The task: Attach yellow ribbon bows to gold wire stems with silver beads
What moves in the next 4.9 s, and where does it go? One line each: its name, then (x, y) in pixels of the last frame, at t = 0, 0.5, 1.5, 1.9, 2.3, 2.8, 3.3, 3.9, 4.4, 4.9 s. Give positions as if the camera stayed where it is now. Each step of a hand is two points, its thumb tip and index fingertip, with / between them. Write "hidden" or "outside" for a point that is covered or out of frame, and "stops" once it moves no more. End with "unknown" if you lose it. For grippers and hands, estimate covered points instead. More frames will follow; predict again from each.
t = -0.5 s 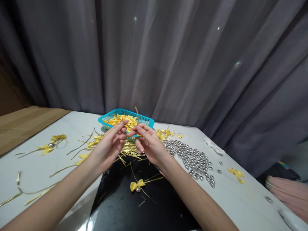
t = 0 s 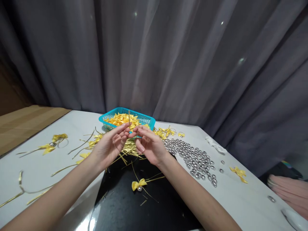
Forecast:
gold wire strand: (129, 122) (134, 131) (142, 127) (144, 125) (134, 133) stops
left hand: (125, 128)/(127, 124) (130, 127)/(126, 129) (129, 131)/(130, 126) (128, 125)/(127, 130) (131, 133)/(125, 140) (131, 130)/(130, 137) (131, 134)/(126, 143) (133, 134)/(133, 141) (134, 130)/(131, 140) (133, 130)/(129, 141)
right hand: (137, 129)/(135, 131) (141, 127)/(138, 128) (144, 123)/(141, 126) (147, 123)/(143, 124) (137, 131)/(138, 136) (137, 129)/(138, 133) (135, 133)/(139, 134) (134, 133)/(138, 135) stops

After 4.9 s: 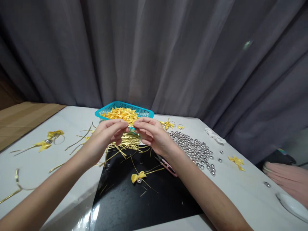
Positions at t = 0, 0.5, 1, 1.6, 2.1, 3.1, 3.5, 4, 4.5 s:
gold wire strand: (131, 126) (131, 126) (130, 127) (131, 129) (132, 129) (134, 128) (133, 131) (134, 135) (133, 137)
left hand: (130, 123)/(127, 134) (130, 122)/(129, 133) (131, 124)/(130, 133) (132, 126)/(129, 135) (131, 126)/(128, 136) (132, 125)/(132, 132) (134, 127)/(135, 135) (133, 133)/(132, 139) (132, 137)/(126, 144)
right hand: (132, 123)/(136, 126) (132, 123)/(136, 127) (130, 125)/(130, 128) (130, 129)/(131, 132) (131, 130)/(132, 133) (135, 129)/(140, 128) (134, 134)/(138, 133) (133, 134)/(137, 137) (135, 137)/(135, 137)

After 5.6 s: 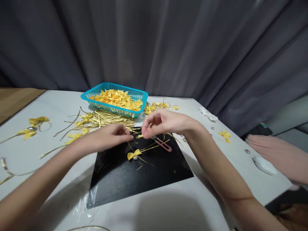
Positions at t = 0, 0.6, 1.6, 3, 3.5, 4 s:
gold wire strand: (140, 136) (145, 158) (138, 152) (140, 156) (136, 158) (136, 158)
left hand: (135, 136)/(130, 138) (138, 156)/(132, 157) (137, 151)/(136, 150) (136, 156)/(134, 148) (135, 153)/(132, 148) (136, 154)/(131, 151)
right hand: (143, 138)/(143, 136) (151, 159)/(150, 158) (140, 154)/(139, 155) (135, 150)/(135, 151) stops

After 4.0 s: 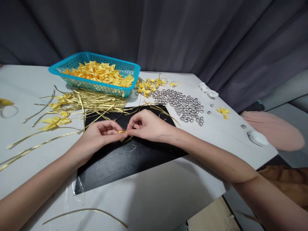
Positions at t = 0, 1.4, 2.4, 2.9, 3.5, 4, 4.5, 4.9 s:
yellow ribbon bow with silver bead: (123, 133) (126, 136) (127, 140) (126, 141) (125, 142) (125, 142) (120, 132) (112, 126)
gold wire strand: (128, 140) (129, 142) (130, 147) (128, 148) (129, 151) (127, 130) (125, 141) (136, 139)
left hand: (128, 137)/(122, 133) (125, 130)/(122, 140) (128, 144)/(124, 146) (127, 146)/(122, 147) (125, 144)/(120, 147) (125, 145)/(120, 147) (121, 132)/(118, 137) (117, 126)/(113, 130)
right hand: (127, 133)/(127, 135) (128, 134)/(130, 135) (127, 141)/(129, 139) (127, 141)/(128, 139) (123, 132)/(126, 140) (129, 121)/(132, 125) (132, 146)/(133, 151) (162, 153)/(150, 151)

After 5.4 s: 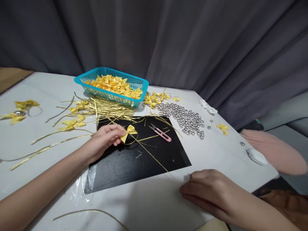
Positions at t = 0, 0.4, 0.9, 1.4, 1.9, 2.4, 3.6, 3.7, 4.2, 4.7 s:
yellow ribbon bow with silver bead: (128, 132) (128, 132) (131, 135) (132, 136) (132, 137) (133, 138) (133, 140) stops
gold wire strand: (152, 156) (143, 159) (134, 161) (135, 159) (136, 160) stops
left hand: (128, 133)/(124, 135) (128, 133)/(123, 135) (130, 137)/(126, 137) (129, 138)/(126, 139) (130, 139)/(126, 139) (132, 141)/(129, 140) (132, 142)/(128, 142) (132, 142)/(128, 141) (132, 142)/(127, 143) (132, 143)/(130, 142)
right hand: (188, 191)/(181, 199) (164, 168)/(161, 171) (145, 142)/(144, 144) (145, 144)/(144, 147) (146, 143)/(144, 146) (146, 144)/(145, 148) (146, 146)/(144, 150) (147, 146)/(145, 150) (147, 147)/(145, 152) (147, 146)/(142, 149)

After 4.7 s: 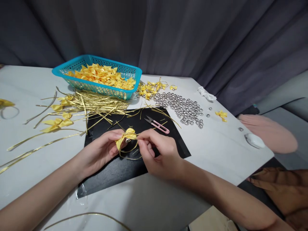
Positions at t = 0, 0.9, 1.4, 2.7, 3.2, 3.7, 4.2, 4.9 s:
yellow ribbon bow with silver bead: (126, 137) (125, 139) (125, 140) (127, 141) (128, 140) (128, 140) (128, 148) (132, 142)
gold wire strand: (132, 158) (131, 158) (130, 159) (129, 161) (128, 159) (130, 157) (138, 153) (140, 138)
left hand: (125, 140)/(122, 139) (126, 141)/(123, 141) (126, 141)/(120, 143) (128, 140)/(121, 148) (130, 139)/(123, 147) (131, 140)/(125, 147) stops
right hand: (142, 142)/(137, 145) (139, 145)/(136, 148) (138, 146)/(135, 148) (133, 145)/(131, 146) (132, 145)/(132, 146) (132, 142)/(133, 142) (128, 137)/(131, 141) (147, 105)/(149, 112)

